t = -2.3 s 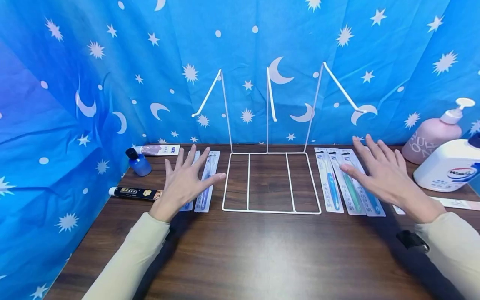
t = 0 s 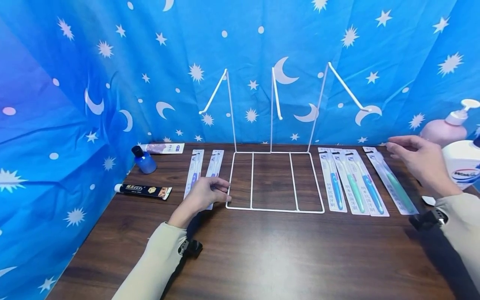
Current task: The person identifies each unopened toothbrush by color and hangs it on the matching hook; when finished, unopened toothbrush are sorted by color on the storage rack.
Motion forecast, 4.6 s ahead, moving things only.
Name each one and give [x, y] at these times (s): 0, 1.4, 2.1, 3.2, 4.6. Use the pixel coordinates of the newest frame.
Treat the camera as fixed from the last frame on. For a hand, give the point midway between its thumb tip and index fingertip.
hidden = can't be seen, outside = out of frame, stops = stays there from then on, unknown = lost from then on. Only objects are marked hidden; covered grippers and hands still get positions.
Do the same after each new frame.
packaged green toothbrush: [390, 180] [389, 178] [393, 175] [388, 145] [355, 148]
right hand: [392, 144] [385, 160] [390, 153] [400, 120] [366, 130]

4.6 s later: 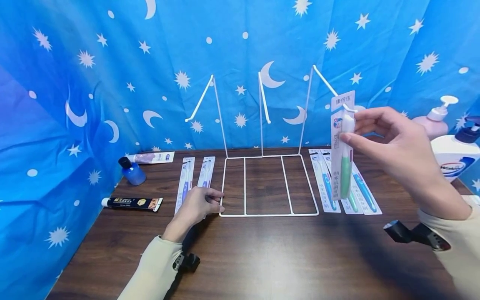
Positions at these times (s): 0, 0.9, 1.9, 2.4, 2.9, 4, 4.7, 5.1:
packaged green toothbrush: [343, 148] [320, 117] stops
packaged green toothbrush: [350, 193] [350, 193] [350, 193] [350, 193] [350, 193] [346, 177] [362, 179] [372, 177]
right hand: [352, 129] [330, 103] [349, 117] [348, 138] [339, 149] [338, 152] [351, 147] [360, 143]

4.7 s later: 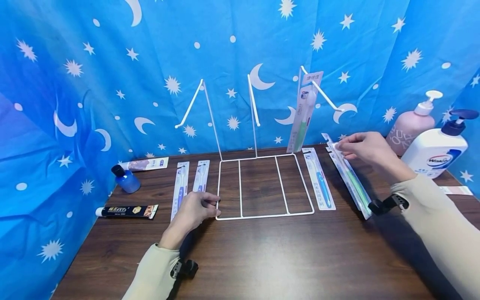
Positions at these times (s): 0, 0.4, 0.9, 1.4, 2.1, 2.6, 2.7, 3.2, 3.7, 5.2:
packaged green toothbrush: [347, 177] [352, 173] [357, 152] [349, 158] [337, 156] [321, 137] [318, 134] [309, 126] [307, 123] [311, 122]
right hand: [342, 144] [350, 140] [369, 121] [364, 124] [347, 124] [333, 111] [330, 109] [323, 101] [320, 98] [343, 113]

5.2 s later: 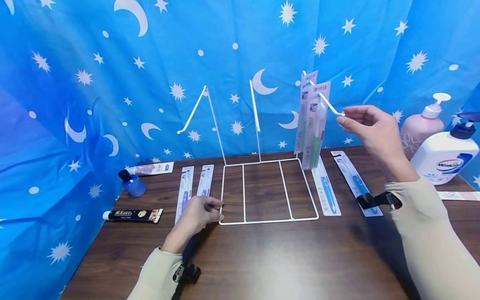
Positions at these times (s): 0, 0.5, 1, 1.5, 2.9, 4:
packaged blue toothbrush: [355, 182] [355, 182] [355, 182] [353, 182] [335, 158] [329, 142]
right hand: [345, 116] [352, 133] [349, 154] [352, 159] [360, 123] [374, 105]

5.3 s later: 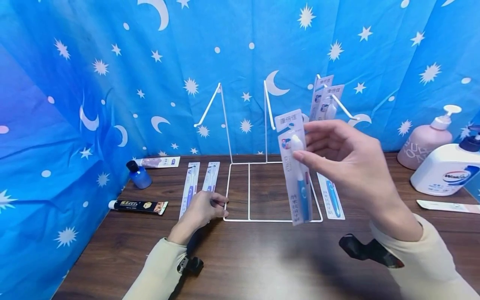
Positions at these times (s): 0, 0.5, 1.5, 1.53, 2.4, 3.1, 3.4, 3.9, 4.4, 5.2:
packaged blue toothbrush: [295, 168] [279, 170] [266, 132] [266, 132] [266, 126] stops
right hand: [305, 144] [285, 143] [275, 113] [275, 113] [276, 110] [322, 140] [360, 136] [355, 133] [342, 150] [331, 163]

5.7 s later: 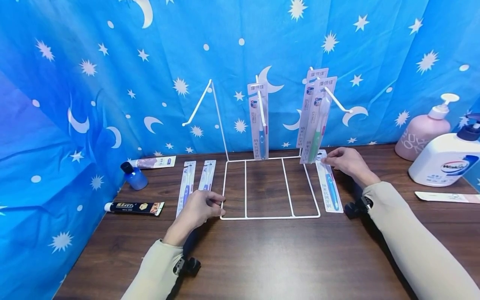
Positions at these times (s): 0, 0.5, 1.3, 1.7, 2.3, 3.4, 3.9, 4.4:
packaged blue toothbrush: [329, 182] [331, 179] [335, 172] [337, 164] [342, 149] [316, 162] [262, 187] [256, 181]
right hand: [329, 159] [333, 158] [337, 149] [343, 138] [350, 125] [351, 129] [286, 153] [275, 150]

